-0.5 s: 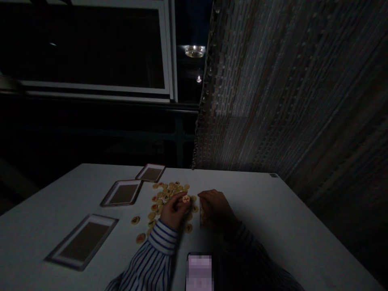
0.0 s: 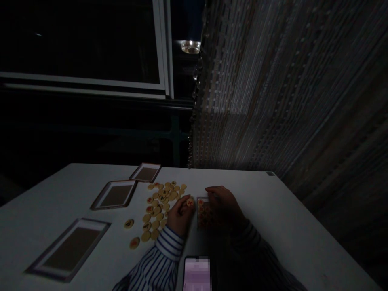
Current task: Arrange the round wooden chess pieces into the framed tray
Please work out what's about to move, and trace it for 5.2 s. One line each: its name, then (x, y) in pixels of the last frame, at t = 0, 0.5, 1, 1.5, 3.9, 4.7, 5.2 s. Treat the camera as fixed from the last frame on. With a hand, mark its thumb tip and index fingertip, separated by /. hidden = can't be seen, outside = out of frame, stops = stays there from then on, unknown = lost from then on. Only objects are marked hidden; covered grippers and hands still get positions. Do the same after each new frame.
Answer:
round wooden chess piece, red character: (190, 202) (193, 204) (194, 206) (194, 205) (199, 199) hidden hidden
left hand: (195, 206)/(191, 196) (194, 207)/(192, 203) (196, 212)/(194, 206) (195, 209)/(194, 205) (193, 208)/(193, 205) (198, 217)/(199, 212) (198, 216)/(199, 212)
right hand: (210, 194)/(205, 191) (200, 196)/(195, 197) (197, 210)/(194, 207) (198, 210)/(194, 206) (203, 200)/(202, 200) (207, 205)/(211, 203) (208, 205)/(212, 203)

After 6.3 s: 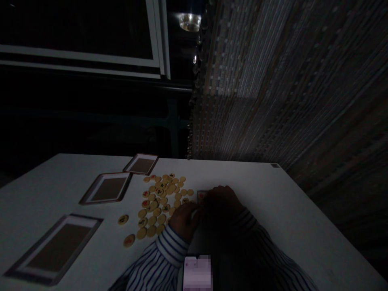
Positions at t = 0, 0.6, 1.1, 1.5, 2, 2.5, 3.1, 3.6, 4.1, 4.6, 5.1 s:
left hand: (198, 212)/(200, 207) (198, 212)/(200, 207) (198, 212)/(200, 208) (196, 211)/(198, 205) (193, 208)/(194, 203) (175, 207)/(176, 200) (138, 190)/(139, 188) (134, 195)/(137, 189) (132, 195)/(135, 189) (120, 195)/(128, 188) (120, 195)/(128, 188)
right hand: (207, 202)/(212, 201) (208, 203)/(212, 202) (206, 205)/(212, 202) (214, 191)/(214, 190) (218, 181)/(220, 184) (216, 182)/(218, 186) (200, 188)/(200, 191) (160, 193)/(164, 191) (159, 192)/(163, 190) (134, 199)/(140, 197) (134, 201)/(140, 198)

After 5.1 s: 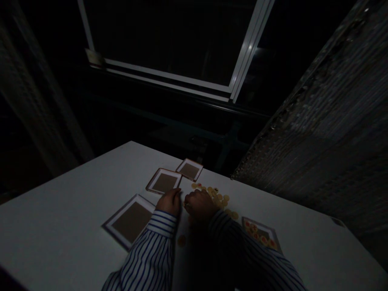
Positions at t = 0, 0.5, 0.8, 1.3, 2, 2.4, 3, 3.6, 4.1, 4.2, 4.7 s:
round wooden chess piece, red character: hidden hidden hidden (198, 204) (185, 211) (184, 216) (184, 217) hidden hidden hidden hidden
left hand: (177, 194)/(181, 190) (184, 198)/(187, 194) (187, 199)/(189, 196) (196, 209)/(198, 200) (185, 212)/(187, 207) (184, 217)/(185, 212) (183, 220)/(185, 211) (185, 211)/(186, 204) (186, 210)/(187, 204) stops
right hand: (187, 204)/(189, 203) (201, 213)/(202, 211) (202, 215)/(202, 213) (201, 206)/(200, 206) (204, 199)/(201, 202) (212, 196)/(209, 196) (209, 199)/(208, 196) (197, 192)/(197, 193) (201, 191)/(201, 192) (204, 195)/(203, 193) (204, 202)/(207, 199)

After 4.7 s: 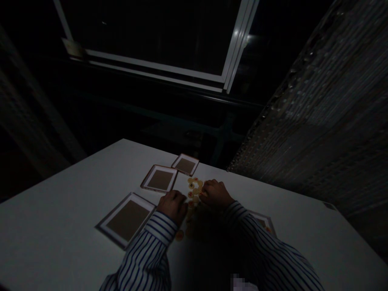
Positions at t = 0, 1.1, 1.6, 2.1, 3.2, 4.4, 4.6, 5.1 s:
round wooden chess piece, red character: (202, 194) (205, 191) (214, 199) (228, 212) (250, 213) (252, 215) (253, 216) (250, 213)
left hand: (185, 204)/(186, 198) (186, 200)/(188, 196) (203, 202)/(202, 196) (226, 209)/(223, 205) (251, 210)/(246, 208) (255, 218)/(249, 214) (252, 216)/(248, 212) (247, 213)/(244, 210)
right hand: (201, 196)/(204, 192) (206, 195)/(207, 190) (216, 206)/(214, 196) (230, 217)/(227, 209) (264, 215)/(258, 211) (254, 222)/(249, 218) (254, 221)/(250, 216) (253, 221)/(248, 210)

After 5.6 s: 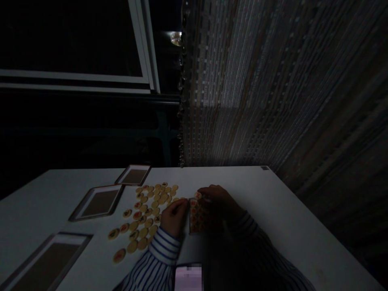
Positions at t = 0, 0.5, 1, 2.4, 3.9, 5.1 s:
round wooden chess piece, red character: (198, 196) (207, 198) hidden hidden hidden hidden
left hand: (187, 203)/(187, 201) (188, 208)/(190, 206) (189, 211)/(190, 207) (189, 211)/(191, 208) (189, 212)/(191, 208) (163, 210)/(166, 208)
right hand: (200, 201)/(198, 193) (208, 201)/(208, 195) (209, 202)/(208, 200) (210, 205)/(211, 205) (210, 204)/(211, 204) (207, 197)/(211, 196)

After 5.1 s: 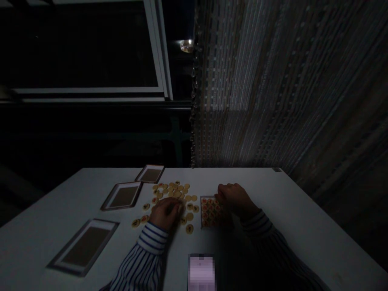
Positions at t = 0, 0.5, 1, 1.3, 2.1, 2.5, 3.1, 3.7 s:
left hand: (177, 205)/(179, 203) (154, 199)/(155, 197) (154, 200)/(156, 195) (155, 202)/(158, 196) (156, 199)/(157, 197) (155, 198)/(157, 195) (153, 195)/(153, 190) (159, 197)/(157, 191)
right hand: (218, 195)/(221, 194) (206, 195)/(211, 196) (187, 191)/(191, 193) (171, 196)/(173, 197) (168, 200)/(168, 200) (168, 201)/(168, 201) (169, 198)/(168, 197) (181, 196)/(179, 193)

